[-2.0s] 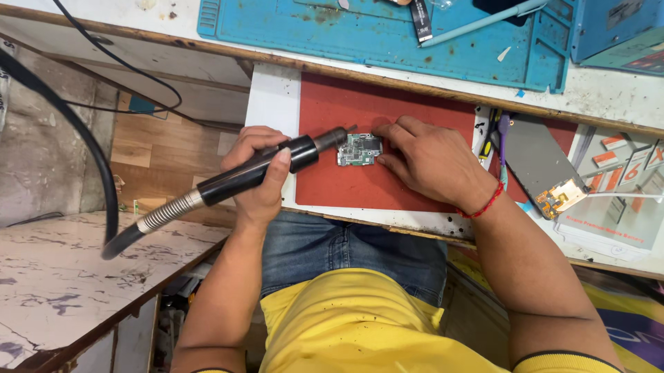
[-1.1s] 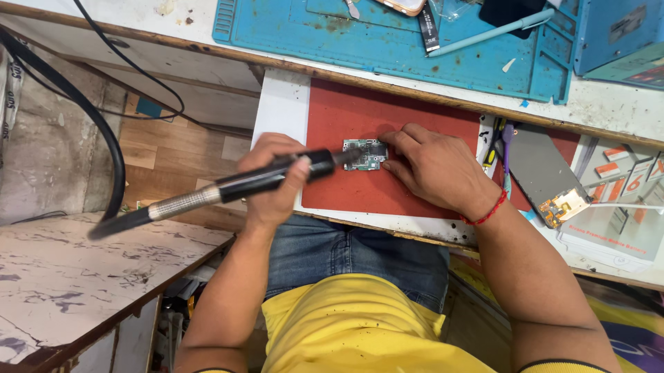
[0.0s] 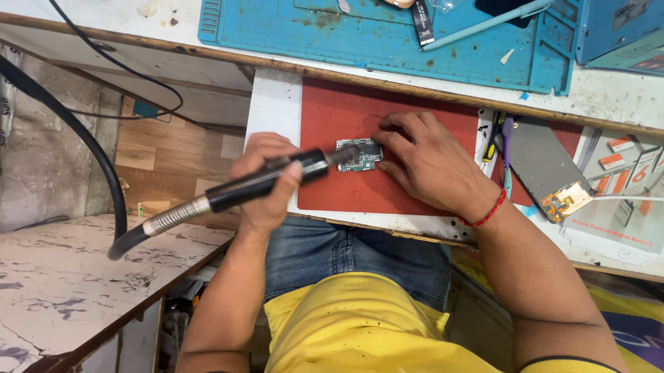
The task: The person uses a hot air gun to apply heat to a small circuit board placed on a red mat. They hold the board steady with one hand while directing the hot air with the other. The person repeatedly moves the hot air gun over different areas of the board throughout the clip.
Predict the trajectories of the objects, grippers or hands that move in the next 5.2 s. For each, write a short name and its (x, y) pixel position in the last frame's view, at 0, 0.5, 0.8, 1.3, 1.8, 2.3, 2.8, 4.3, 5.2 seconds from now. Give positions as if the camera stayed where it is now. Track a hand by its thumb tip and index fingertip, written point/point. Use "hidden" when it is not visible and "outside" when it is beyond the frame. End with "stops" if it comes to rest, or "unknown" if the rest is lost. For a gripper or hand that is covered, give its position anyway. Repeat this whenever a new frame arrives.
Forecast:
black hot air gun handpiece: (267, 181) (273, 186) (277, 186) (271, 180) (262, 174) (267, 174) (265, 174) (265, 174) (281, 190)

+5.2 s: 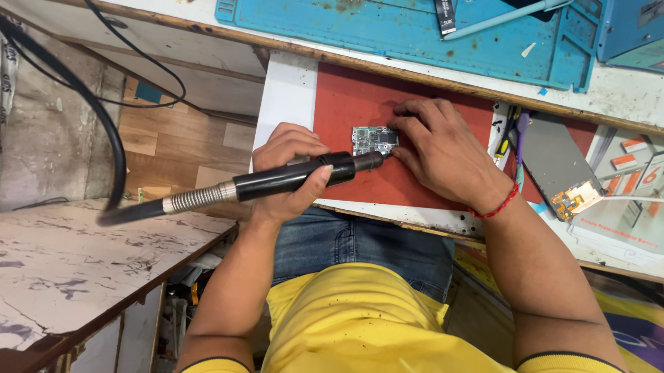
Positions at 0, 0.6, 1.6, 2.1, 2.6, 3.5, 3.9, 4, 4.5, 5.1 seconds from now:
black hot air gun handpiece: (293, 177) (278, 163) (288, 170) (283, 172) (280, 175) (287, 171) (293, 174) (278, 164) (289, 172) (283, 170)
left hand: (325, 164)/(319, 153) (312, 151)/(306, 140) (320, 154)/(312, 143) (311, 153)/(306, 144) (308, 155)/(301, 145) (316, 161)/(312, 151) (325, 159)/(321, 152) (313, 151)/(309, 143) (321, 156)/(313, 145) (324, 160)/(317, 149)
right hand: (396, 153)/(394, 121) (396, 154)/(393, 122) (397, 151)/(394, 120) (396, 154)/(394, 123) (396, 155)/(393, 124) (414, 148)/(419, 133) (404, 152)/(405, 123) (402, 154)/(402, 127) (400, 156)/(398, 126) (400, 159)/(398, 124)

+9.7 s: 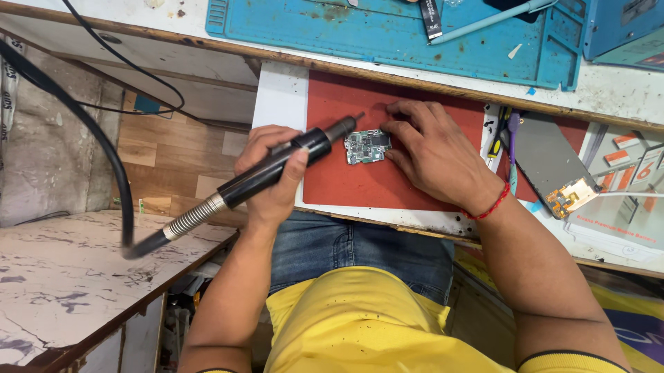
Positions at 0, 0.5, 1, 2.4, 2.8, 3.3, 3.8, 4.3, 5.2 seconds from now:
black hot air gun handpiece: (274, 169) (273, 174) (264, 182) (276, 171) (285, 188) (263, 182) (268, 185) (268, 173) (274, 179)
left hand: (313, 158)/(302, 147) (313, 164)/(305, 155) (296, 161)/(291, 152) (312, 159)/(301, 148) (316, 176)/(307, 165) (294, 167)/(291, 156) (301, 174)/(293, 163) (306, 161)/(296, 144) (305, 164)/(299, 150)

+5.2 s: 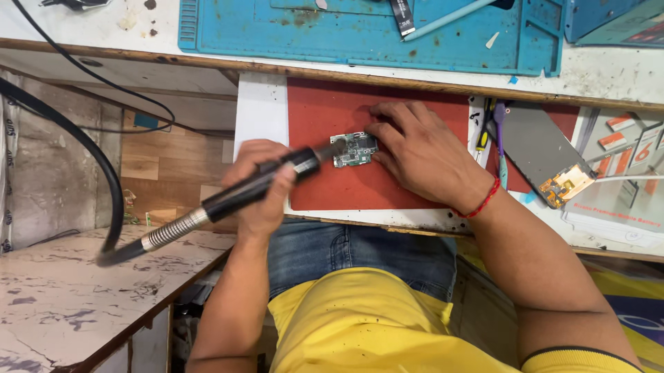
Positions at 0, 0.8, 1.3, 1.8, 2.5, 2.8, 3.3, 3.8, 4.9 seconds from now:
black hot air gun handpiece: (260, 184) (252, 179) (250, 184) (245, 185) (264, 189) (257, 181) (263, 183) (257, 180) (268, 198)
left hand: (289, 168)/(283, 155) (286, 164)/(282, 157) (279, 166)/(275, 158) (271, 164)/(269, 158) (293, 172)/(287, 159) (290, 170)/(285, 158) (300, 173)/(290, 154) (293, 170)/(286, 158) (298, 179)/(294, 173)

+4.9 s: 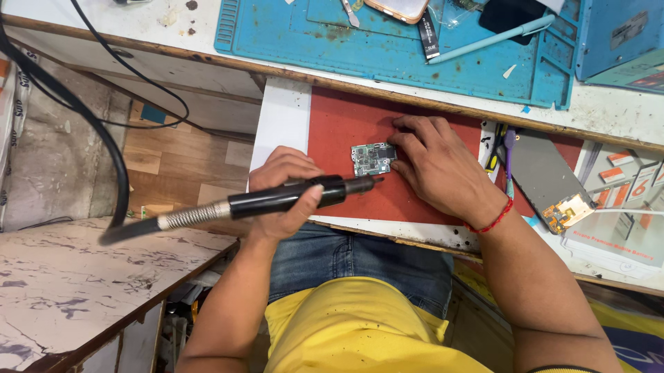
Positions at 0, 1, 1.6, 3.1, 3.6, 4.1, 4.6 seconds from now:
black hot air gun handpiece: (285, 198) (282, 181) (290, 194) (282, 193) (275, 199) (277, 198) (286, 202)
left hand: (316, 181)/(312, 175) (321, 169)/(310, 159) (321, 178)/(311, 166) (320, 181)/(313, 174) (308, 179)/(299, 169) (305, 175)/(296, 167) (315, 183)/(308, 173)
right hand: (394, 165)/(393, 137) (392, 168)/(389, 140) (391, 170)/(386, 141) (382, 182)/(382, 141) (386, 175)/(391, 139) stops

